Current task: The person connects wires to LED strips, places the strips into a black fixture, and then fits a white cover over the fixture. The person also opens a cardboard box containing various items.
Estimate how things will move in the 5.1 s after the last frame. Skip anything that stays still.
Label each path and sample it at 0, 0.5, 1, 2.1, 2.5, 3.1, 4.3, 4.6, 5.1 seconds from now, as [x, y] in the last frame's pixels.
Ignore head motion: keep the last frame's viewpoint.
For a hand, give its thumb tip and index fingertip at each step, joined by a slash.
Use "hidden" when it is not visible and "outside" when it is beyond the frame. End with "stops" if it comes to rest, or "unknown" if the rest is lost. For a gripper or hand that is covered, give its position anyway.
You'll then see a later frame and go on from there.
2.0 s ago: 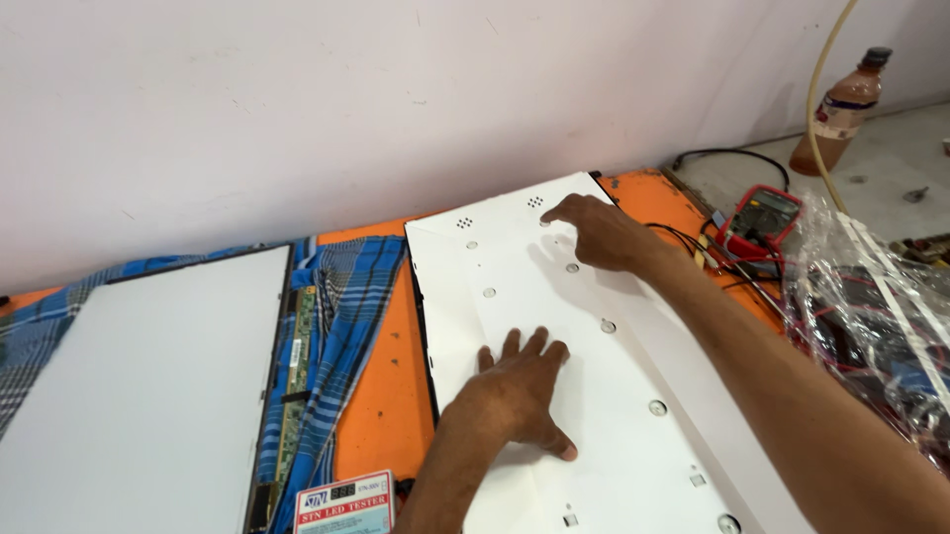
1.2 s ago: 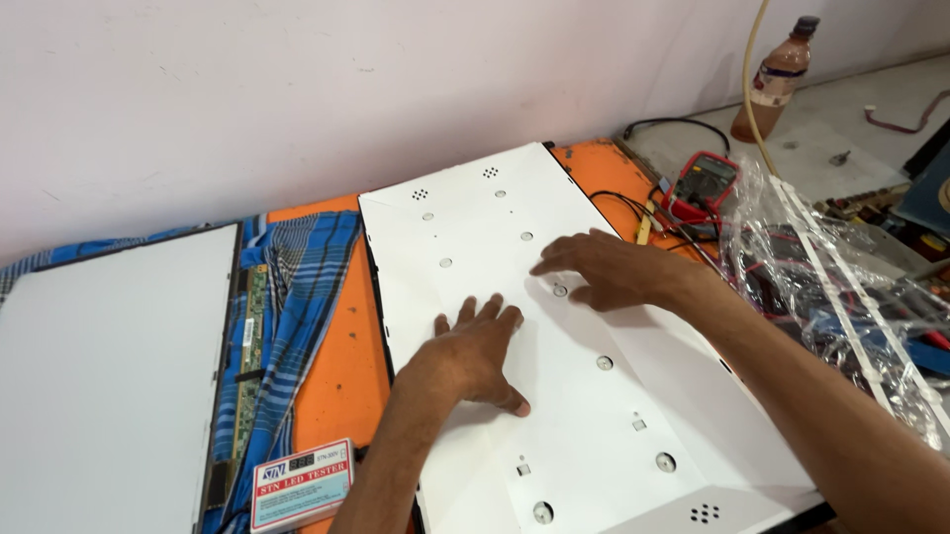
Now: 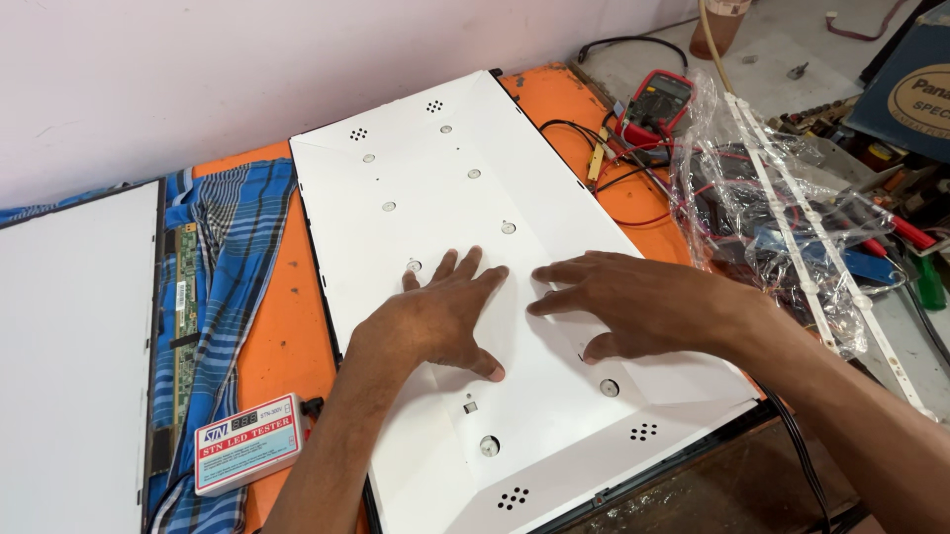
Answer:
left hand: [491, 391]/[496, 271] [492, 391]/[496, 271] [496, 398]/[505, 274] [524, 527]/[506, 438] [505, 523]/[525, 458] [496, 477]/[475, 408] [360, 333]/[330, 294] [366, 333]/[334, 294] [371, 333]/[338, 294]
right hand: [593, 373]/[526, 311] [620, 413]/[543, 339] [636, 424]/[583, 349] [668, 453]/[633, 382] [642, 480]/[600, 433] [630, 426]/[594, 375] [578, 269]/[572, 223] [518, 273]/[507, 219] [471, 259]/[473, 203]

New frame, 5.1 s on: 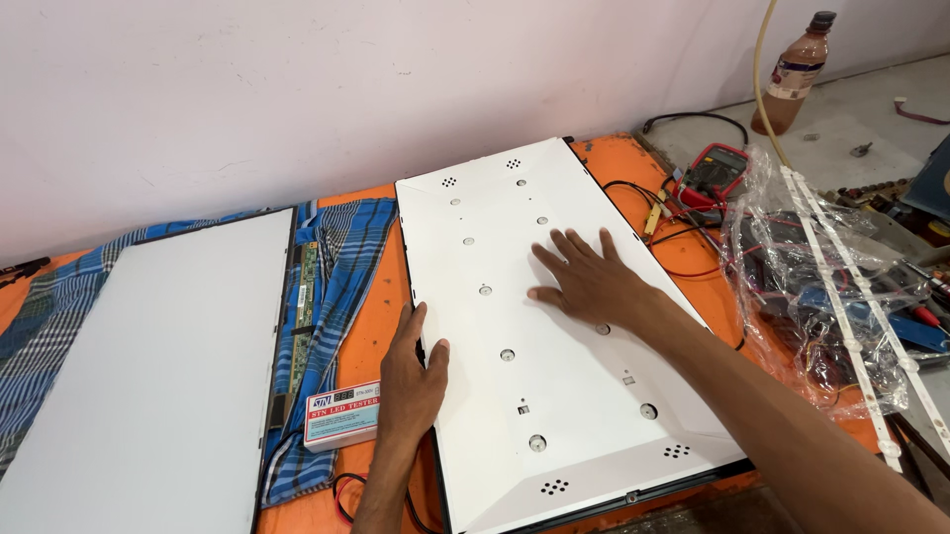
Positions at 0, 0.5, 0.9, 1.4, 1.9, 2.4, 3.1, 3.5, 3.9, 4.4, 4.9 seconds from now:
left hand: [444, 344]/[420, 309] [447, 343]/[421, 309] [449, 344]/[422, 310] [451, 345]/[423, 311] [452, 344]/[424, 307] [439, 331]/[405, 296] [389, 329]/[355, 291] [445, 519]/[408, 458] outside/[525, 447] outside/[528, 455] [555, 532]/[524, 456]
right hand: [534, 293]/[540, 245] [519, 255]/[539, 221] [517, 257]/[535, 221] [472, 271]/[483, 238] [477, 262]/[486, 218] [642, 371]/[636, 352] [644, 457]/[644, 428] [652, 450]/[652, 425] [596, 496]/[595, 456] [617, 477]/[611, 453] [723, 413]/[751, 374]

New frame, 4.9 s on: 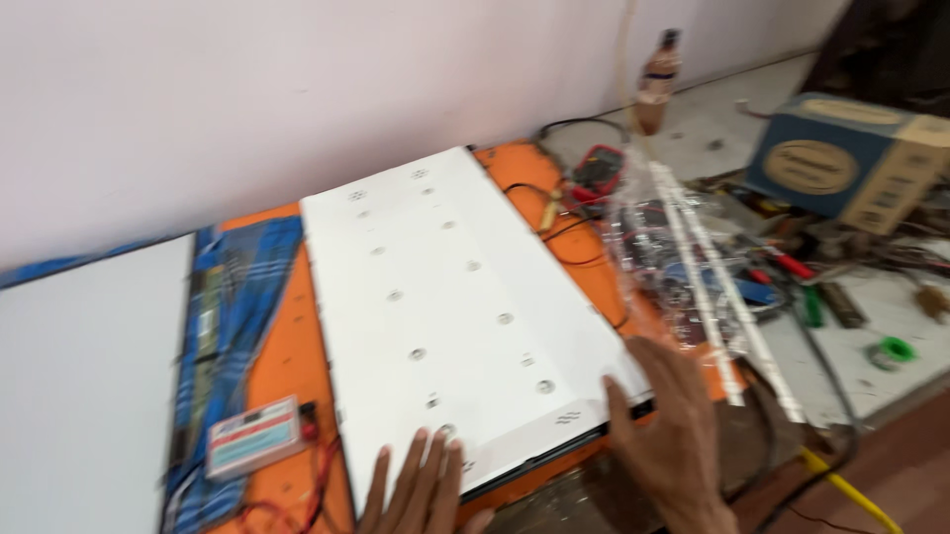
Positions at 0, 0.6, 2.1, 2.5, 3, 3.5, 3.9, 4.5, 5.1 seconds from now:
blue and tan Panasonic cardboard box: [846, 163] [846, 163] hidden [633, 159] [462, 304] stops
left hand: [482, 519]/[448, 452] [486, 509]/[468, 470] [427, 422]/[412, 364] [444, 337]/[387, 239] [449, 367]/[370, 257] [438, 352]/[372, 269] [400, 324]/[380, 270] [401, 339]/[377, 268] [407, 345]/[375, 266]
right hand: [609, 381]/[628, 343] [711, 291]/[731, 254] unknown

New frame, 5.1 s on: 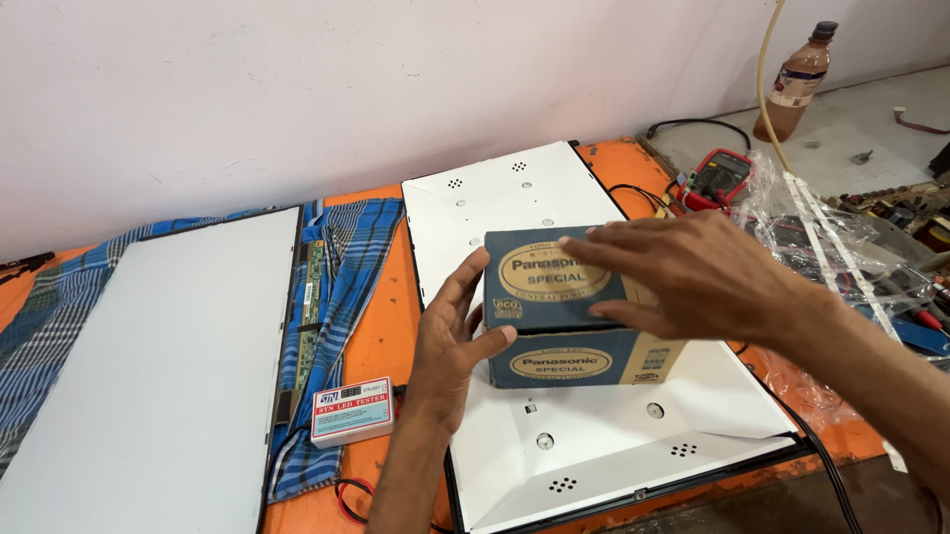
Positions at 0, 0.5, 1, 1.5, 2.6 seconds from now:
left hand: [514, 343]/[484, 258] [517, 354]/[482, 250] [514, 347]/[446, 235] [520, 362]/[490, 241] [525, 368]/[514, 250]
right hand: [602, 325]/[572, 248] [617, 339]/[573, 248] [609, 313]/[555, 257] [646, 195]/[598, 153] [639, 323]/[599, 288]

